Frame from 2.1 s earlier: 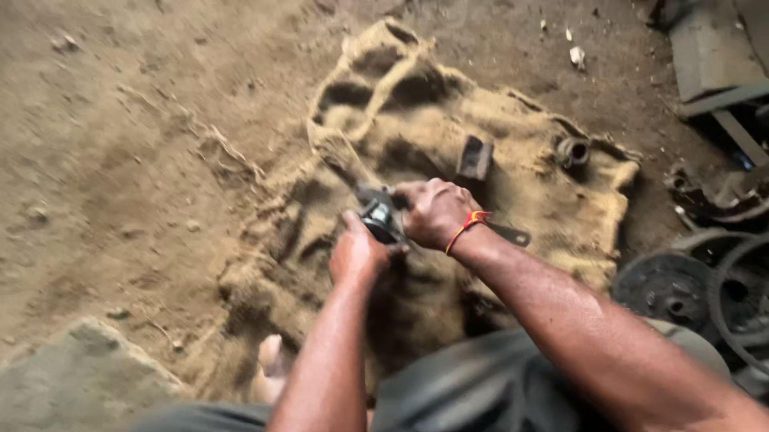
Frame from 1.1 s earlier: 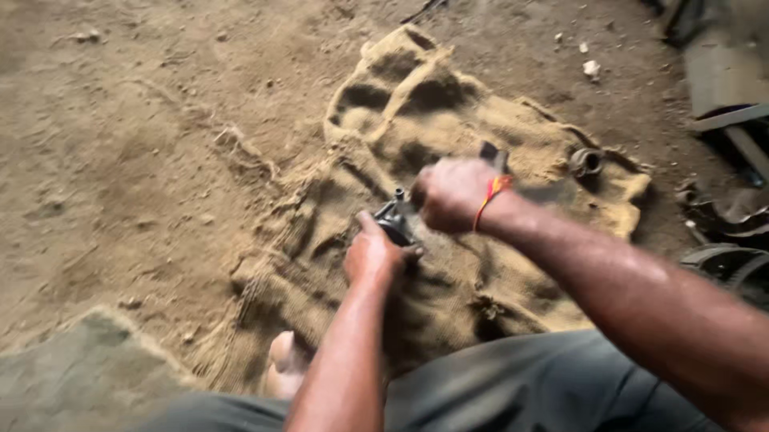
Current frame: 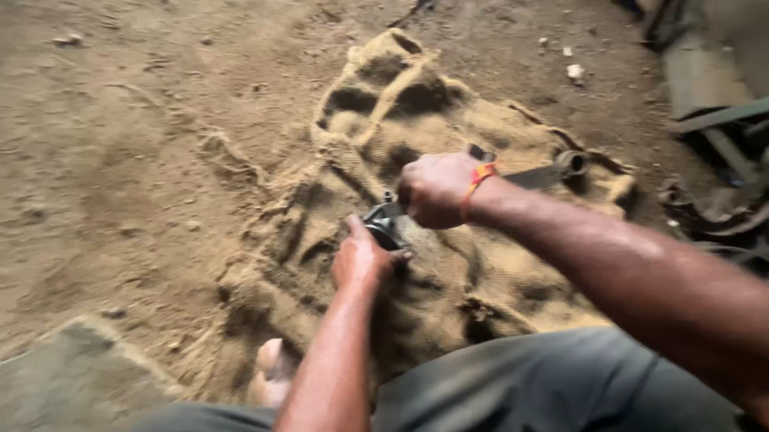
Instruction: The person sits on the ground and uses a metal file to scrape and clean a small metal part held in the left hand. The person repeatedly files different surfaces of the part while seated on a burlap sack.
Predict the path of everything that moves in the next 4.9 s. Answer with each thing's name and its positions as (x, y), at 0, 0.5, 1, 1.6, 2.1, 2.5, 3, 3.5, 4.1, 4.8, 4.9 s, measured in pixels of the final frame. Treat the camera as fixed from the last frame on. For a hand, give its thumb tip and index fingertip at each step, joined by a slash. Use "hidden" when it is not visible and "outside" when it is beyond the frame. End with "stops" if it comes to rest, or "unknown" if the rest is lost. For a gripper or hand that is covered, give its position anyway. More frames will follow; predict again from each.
long flat dark metal file blade: (478, 191) (478, 194) (471, 227) (442, 225) (429, 227) (434, 221) (432, 221) (433, 223) (431, 225) (427, 225) (434, 233)
right hand: (416, 205)/(409, 208) (422, 203)/(405, 198) (440, 224)/(431, 204) (407, 221)/(404, 196) (399, 214)/(395, 191) (402, 210)/(400, 188) (400, 213)/(399, 193) (400, 217)/(394, 197) (399, 216)/(396, 197) (397, 223)/(391, 205) (401, 228)/(389, 207)

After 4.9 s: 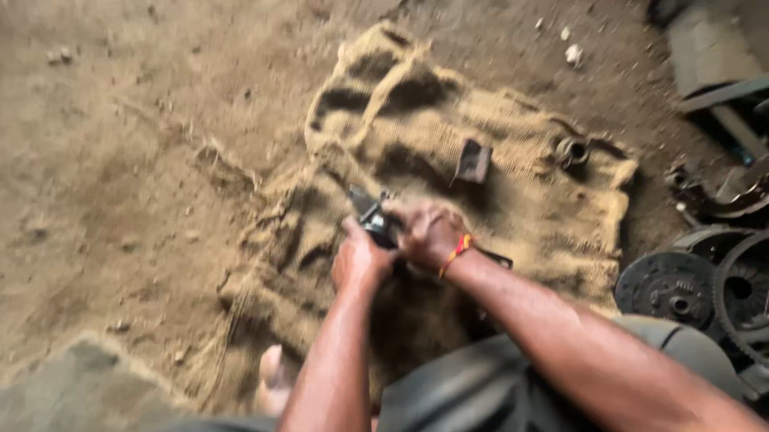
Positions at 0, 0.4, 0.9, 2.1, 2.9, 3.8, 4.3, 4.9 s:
long flat dark metal file blade: (428, 229) (422, 215) (452, 223) (437, 262) (444, 270) (437, 253) (427, 250) (436, 255)
right hand: (395, 226)/(382, 205) (389, 209)/(382, 194) (437, 214)/(434, 205) (417, 254)/(402, 213) (415, 245)/(404, 211) (417, 235)/(398, 213) (400, 223)/(390, 193) (409, 233)/(398, 209)

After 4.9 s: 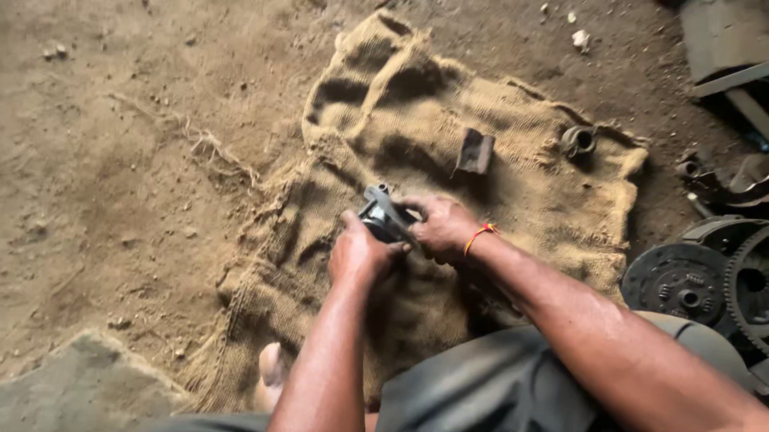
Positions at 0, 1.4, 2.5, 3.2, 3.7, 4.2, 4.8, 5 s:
long flat dark metal file blade: (437, 250) (441, 256) (415, 218) (415, 220) (414, 218) (414, 218) (415, 233) (414, 230)
right hand: (409, 228)/(398, 204) (420, 246)/(405, 219) (394, 204)/(404, 204) (394, 208)/(399, 207) (388, 203)/(401, 203) (390, 204)/(401, 202) (393, 220)/(397, 206) (396, 208)/(404, 206)

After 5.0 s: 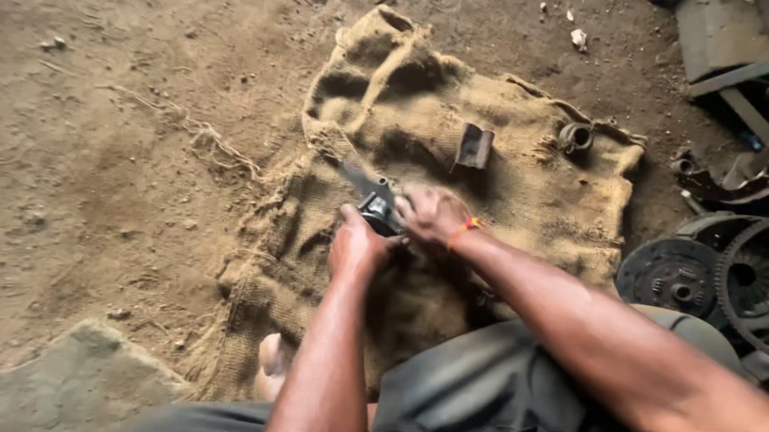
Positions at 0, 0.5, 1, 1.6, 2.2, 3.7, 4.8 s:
long flat dark metal file blade: (415, 223) (422, 236) (424, 236) (429, 233) (431, 229) (435, 189) (454, 199)
left hand: (404, 238)/(351, 219) (405, 236)/(347, 211) (405, 236)/(352, 217) (407, 237)/(351, 214) (407, 240)/(352, 217) (405, 229)/(352, 207) (387, 227)/(372, 204)
right hand: (397, 201)/(405, 199) (405, 213)/(406, 203) (407, 220)/(410, 219) (412, 212)/(418, 214) (414, 212)/(421, 215) (415, 185)/(419, 180) (421, 185)/(432, 184)

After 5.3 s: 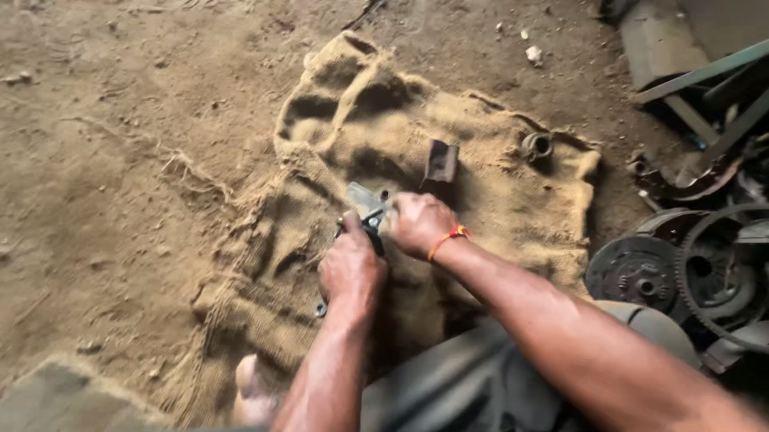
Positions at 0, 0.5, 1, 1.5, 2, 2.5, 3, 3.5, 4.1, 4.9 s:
small silver and black metal pump part: (367, 229) (365, 229) (367, 233) (369, 230) (364, 233) (350, 238) (346, 232) (351, 232) (349, 235) (344, 237)
long flat dark metal file blade: (421, 227) (418, 236) (437, 225) (436, 250) (434, 245) (425, 250) (423, 241) (410, 233) (408, 244) (406, 235)
left hand: (368, 250)/(350, 224) (367, 254)/(355, 229) (370, 239)/(364, 230) (374, 244)/(364, 229) (382, 249)/(352, 222) (364, 251)/(306, 220) (372, 240)/(303, 218) (373, 234)/(332, 229) (367, 238)/(331, 239) (350, 245)/(325, 243)
right hand: (386, 209)/(393, 207) (384, 223)/(391, 215) (408, 212)/(414, 205) (408, 240)/(409, 223) (407, 228)/(412, 221) (400, 240)/(403, 231) (402, 236)/(399, 226) (390, 224)/(395, 217) (387, 244)/(392, 226) (386, 231)/(391, 222)

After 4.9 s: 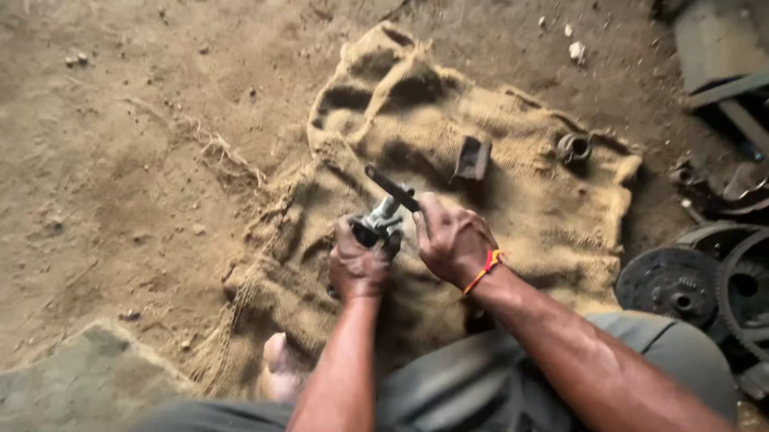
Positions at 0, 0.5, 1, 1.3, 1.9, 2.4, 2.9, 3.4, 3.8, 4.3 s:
small silver and black metal pump part: (376, 224) (383, 221) (378, 224) (380, 223) (378, 221) (372, 215) (398, 213) (389, 221) stops
long flat dark metal file blade: (437, 226) (443, 232) (437, 230) (436, 232) (432, 222) (451, 230) (464, 222) (454, 223) (460, 220) (449, 226)
left hand: (381, 232)/(357, 229) (384, 238)/(354, 220) (395, 229)/(360, 222) (387, 236)/(359, 224) (390, 231)/(358, 227) (399, 220)/(352, 215) (411, 232)/(381, 211) (393, 238)/(377, 222) (405, 237)/(379, 212) (407, 232)/(378, 210)
right hand: (418, 220)/(424, 211) (418, 225)/(424, 211) (413, 227)/(422, 219) (413, 233)/(416, 228) (413, 217)/(415, 205) (433, 216)/(436, 215) (446, 209)/(441, 187) (445, 216)/(419, 174) (439, 216)/(422, 177) (445, 229)/(404, 194)

